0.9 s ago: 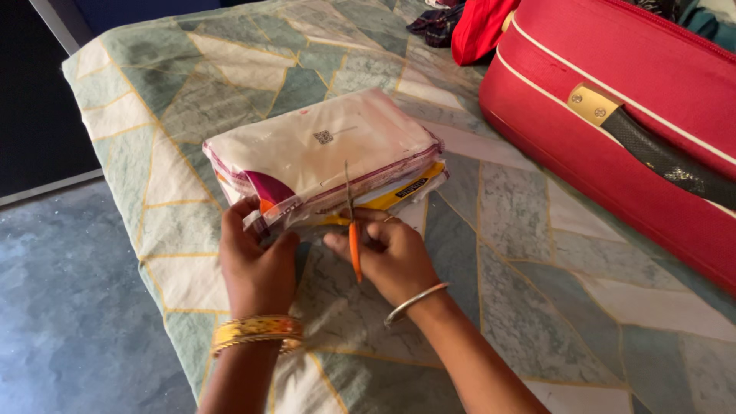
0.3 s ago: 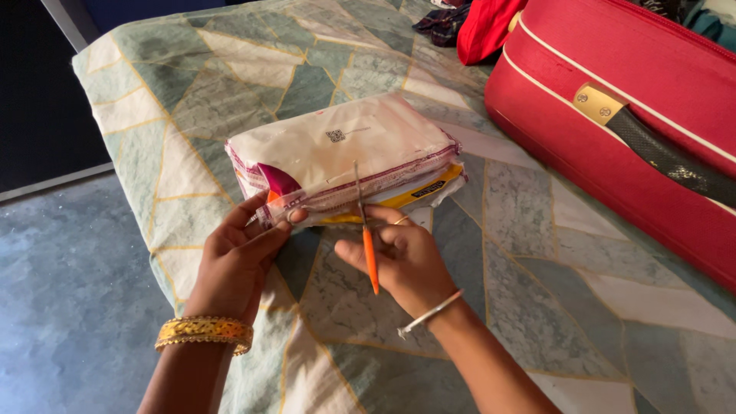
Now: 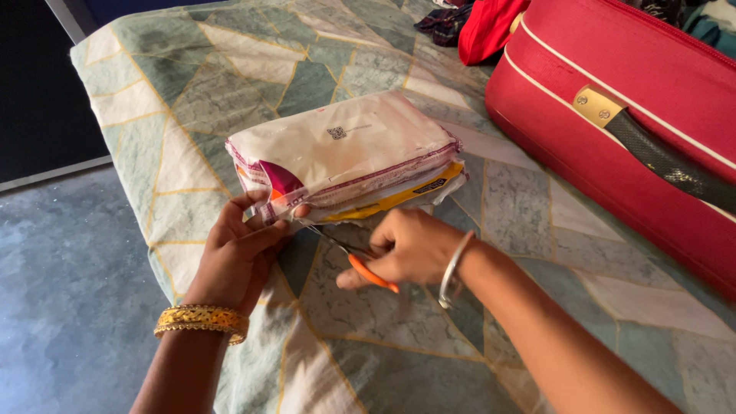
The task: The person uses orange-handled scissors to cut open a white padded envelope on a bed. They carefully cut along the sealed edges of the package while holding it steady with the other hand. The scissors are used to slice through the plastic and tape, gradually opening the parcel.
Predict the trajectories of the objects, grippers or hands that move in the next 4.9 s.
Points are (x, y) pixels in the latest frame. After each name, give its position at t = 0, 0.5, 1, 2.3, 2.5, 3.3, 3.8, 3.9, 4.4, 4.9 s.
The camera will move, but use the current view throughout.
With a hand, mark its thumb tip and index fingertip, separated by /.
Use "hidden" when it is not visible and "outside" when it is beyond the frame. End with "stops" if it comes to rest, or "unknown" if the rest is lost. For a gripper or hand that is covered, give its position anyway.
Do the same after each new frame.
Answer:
orange-handled scissors: (352, 258) (353, 235) (332, 232) (341, 234) (341, 235) (324, 234) (318, 232) (319, 234) (323, 237) (317, 235)
left hand: (280, 223)/(269, 192) (275, 224)/(262, 202) (280, 226)/(276, 201) (290, 238)/(292, 206) (291, 239)/(292, 204) (294, 244)/(296, 206) (293, 246)/(294, 205) (294, 246)/(295, 205) (295, 246)/(291, 195) (295, 248)/(291, 195)
right hand: (348, 288)/(402, 280) (350, 268)/(406, 252) (327, 262)/(382, 244) (338, 263)/(391, 252) (336, 263)/(388, 254) (316, 261)/(373, 260) (310, 258)/(368, 260) (307, 260)/(362, 263) (317, 265)/(368, 265) (308, 257)/(362, 266)

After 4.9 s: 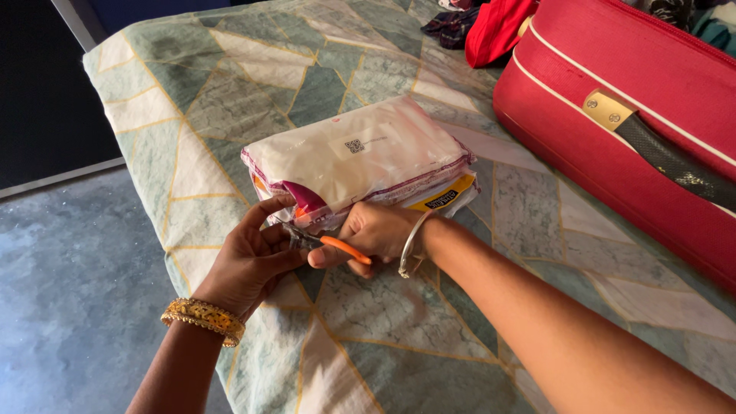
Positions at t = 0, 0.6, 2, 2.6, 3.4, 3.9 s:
orange-handled scissors: (324, 240) (325, 236) (332, 245) (327, 253) (387, 274) (380, 271)
white plastic parcel: (357, 160) (356, 160) (357, 161) (357, 162) (369, 172) (370, 172)
left hand: (303, 253)/(297, 199) (283, 238)/(284, 206) (290, 253)/(283, 192) (286, 245)/(284, 192) (331, 201)/(324, 189) (300, 153)/(282, 146)
right hand: (316, 263)/(369, 271) (317, 256)/(365, 276) (321, 275)/(385, 274) (309, 283)/(355, 282) (366, 300)/(391, 301) (366, 298)/(386, 300)

